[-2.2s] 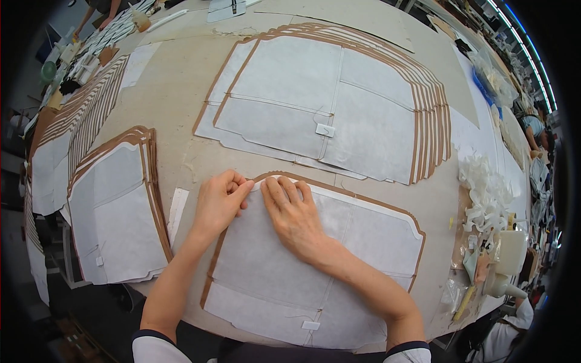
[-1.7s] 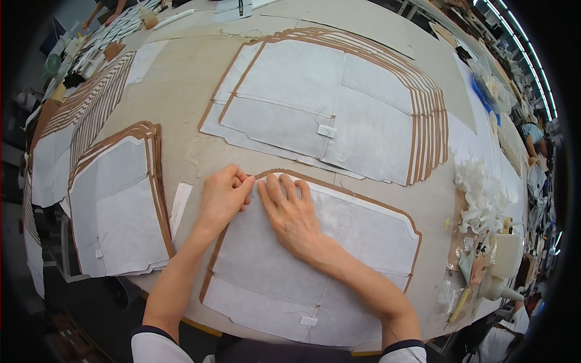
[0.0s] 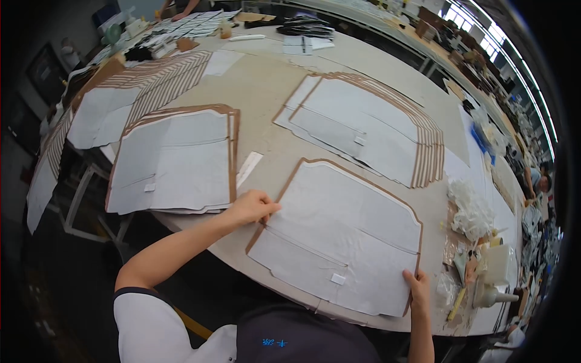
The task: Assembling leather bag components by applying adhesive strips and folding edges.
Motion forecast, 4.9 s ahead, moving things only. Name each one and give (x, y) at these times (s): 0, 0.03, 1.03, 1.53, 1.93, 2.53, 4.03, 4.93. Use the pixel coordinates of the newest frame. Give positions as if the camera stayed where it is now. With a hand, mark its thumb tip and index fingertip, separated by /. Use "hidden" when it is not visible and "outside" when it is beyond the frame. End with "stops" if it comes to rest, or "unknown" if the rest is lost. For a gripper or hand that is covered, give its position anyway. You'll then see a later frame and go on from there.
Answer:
white-lined brown leather panel: (338, 238) (339, 238) (159, 166) (168, 161) stops
white-lined brown leather panel: (359, 125) (359, 125) (359, 125) (358, 118) (389, 75) (436, 90) (339, 233) (339, 233)
white adhesive strip: (365, 181) (364, 181) (169, 119) (182, 115) stops
left hand: (276, 207)/(266, 210) (281, 212)/(270, 217) (103, 156)/(97, 152) (336, 175)/(344, 163) (348, 156)/(346, 133) (378, 168)/(375, 148) (425, 185)/(419, 185) (401, 97)/(405, 94)
right hand: (406, 270)/(406, 265) (404, 272)/(403, 268) (297, 162)/(299, 157) (362, 155)/(359, 147) (412, 65)/(412, 64) (475, 36)/(477, 29) (469, 225)/(470, 224) (454, 218)/(460, 213)

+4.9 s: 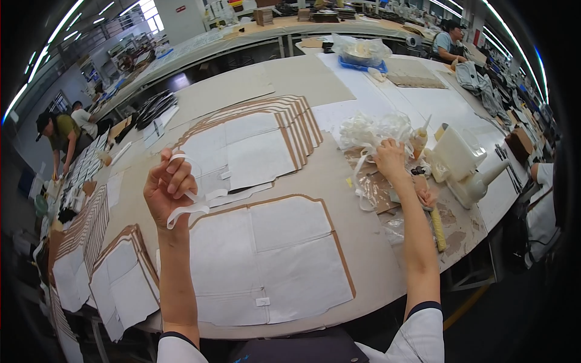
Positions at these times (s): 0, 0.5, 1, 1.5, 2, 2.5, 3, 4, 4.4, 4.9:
white adhesive strip: (192, 198) (219, 214) (236, 232) (237, 244) (258, 234) (230, 237) (238, 245) (251, 213) stops
left hand: (158, 163)/(159, 156) (184, 219)/(188, 214) (206, 264)/(213, 257) (231, 237)/(242, 245) (235, 252)/(238, 257) (219, 231)/(224, 226) (237, 252)/(239, 242) (237, 215)/(234, 221) stops
right hand: (375, 160)/(378, 151) (243, 216)/(239, 211) (263, 222)/(263, 225) (240, 232)/(240, 226) (296, 190)/(291, 191) (242, 256)/(240, 249) (258, 238)/(242, 229) (265, 208)/(273, 210) stops

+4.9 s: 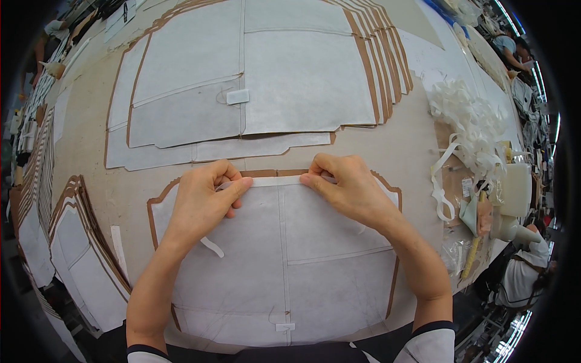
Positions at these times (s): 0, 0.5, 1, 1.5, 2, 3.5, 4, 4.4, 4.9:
white adhesive strip: (275, 181) (274, 182) (277, 182) (278, 182) (286, 181) (295, 179) stops
left hand: (250, 180)/(239, 189) (248, 184)/(235, 192) (267, 220)/(274, 197) (265, 220)/(276, 194) (270, 214)/(280, 186) (347, 213)/(363, 184) (343, 211)/(362, 192) (351, 220)/(364, 194) (353, 226)/(369, 194)
right hand: (304, 179)/(317, 181) (301, 179)/(315, 179) (338, 192)/(343, 196) (369, 180)/(374, 187) (369, 179)/(372, 185) (383, 191)/(385, 197) (383, 184)/(387, 186) (383, 193)/(387, 198) (384, 193)/(387, 199)

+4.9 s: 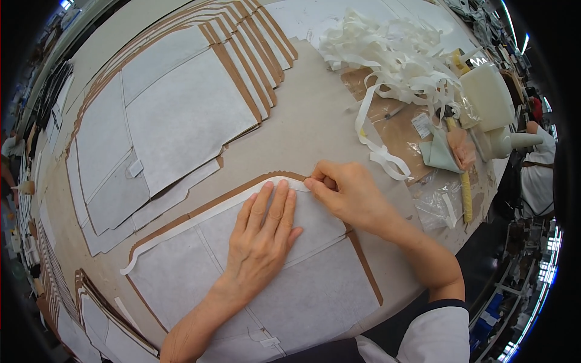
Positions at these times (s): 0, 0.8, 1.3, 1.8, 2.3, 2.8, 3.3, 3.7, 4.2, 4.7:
white adhesive strip: (211, 212) (210, 214) (208, 213) (205, 213) (190, 224) (193, 222) (197, 221) (191, 224) (186, 226) (192, 221)
left hand: (294, 229)/(290, 194) (306, 225)/(304, 190) (317, 222)/(310, 187) (188, 254)/(163, 231) (160, 252)/(153, 251) (144, 258)/(142, 256) (148, 250)/(147, 252) (149, 248)/(149, 252) (149, 247)/(148, 251) (148, 245)/(146, 246)
right hand: (309, 184)/(319, 187) (335, 177)/(340, 176) (334, 186)/(327, 180) (325, 207)/(306, 192) (222, 229)/(202, 224) (235, 237)/(217, 223) (225, 240)/(203, 226) (221, 243)/(202, 225) (216, 244)/(194, 226) (175, 258)/(153, 243)

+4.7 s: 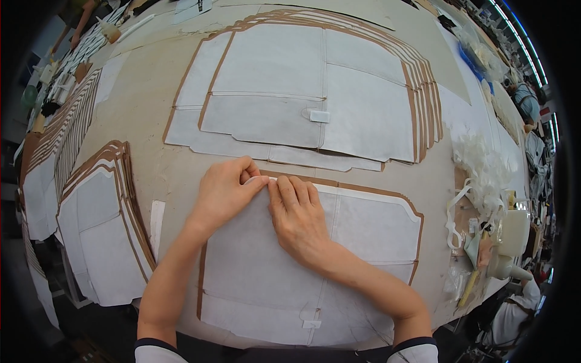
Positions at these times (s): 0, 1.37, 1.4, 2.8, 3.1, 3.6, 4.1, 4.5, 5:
white-lined brown leather panel: (311, 259) (311, 259) (311, 259) (316, 256) (307, 252) (100, 232) (98, 241) stops
white-lined brown leather panel: (313, 91) (313, 91) (313, 91) (313, 91) (313, 91) (313, 91) (324, 82) (322, 67) (327, 208)
white adhesive strip: (329, 190) (311, 192) (310, 192) (331, 205) (320, 201) (76, 167) (79, 185) stops
left hand: (261, 179)/(251, 178) (224, 195)/(223, 198) (223, 196)/(222, 199) (192, 263)/(198, 247) (219, 256)/(214, 257) (52, 238)/(57, 239) (108, 177)/(107, 169) (331, 150)/(330, 117) (211, 127)/(251, 133)
right hand: (276, 208)/(273, 182) (263, 207)/(252, 179) (264, 208)/(252, 180) (421, 249)/(430, 236) (409, 259)/(411, 269) (150, 208)/(161, 213) (344, 151)/(351, 139) (370, 68)/(368, 61) (362, 335)/(363, 336)

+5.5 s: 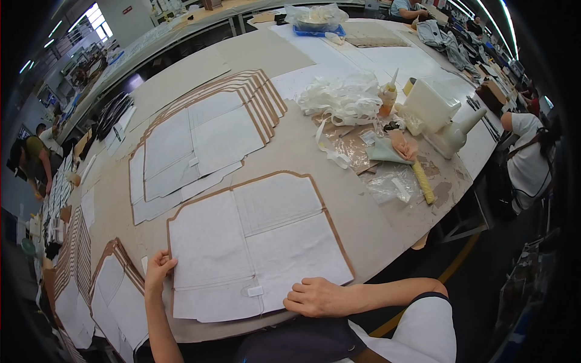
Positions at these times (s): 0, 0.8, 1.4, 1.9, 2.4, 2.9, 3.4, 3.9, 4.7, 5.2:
white adhesive strip: hidden (317, 135) (224, 191) (216, 219) (227, 254) (193, 251) (217, 245) (226, 203) (220, 202) (221, 201)
left hand: (174, 261)/(172, 254) (309, 139)/(306, 137) (200, 180)/(206, 166) (162, 230)/(160, 214) (171, 235)/(167, 219) (173, 244)/(169, 228) (195, 253)/(195, 251) (205, 206)/(206, 214) (202, 207)/(199, 211) (203, 205)/(200, 210)
right hand: (299, 306)/(295, 302) (342, 123)/(337, 111) (283, 173)/(281, 151) (265, 185)/(261, 188) (305, 261)/(298, 260) (224, 262)/(210, 239) (229, 243)/(232, 244) (247, 200)/(252, 205) (238, 194)/(247, 196) (238, 194)/(247, 195)

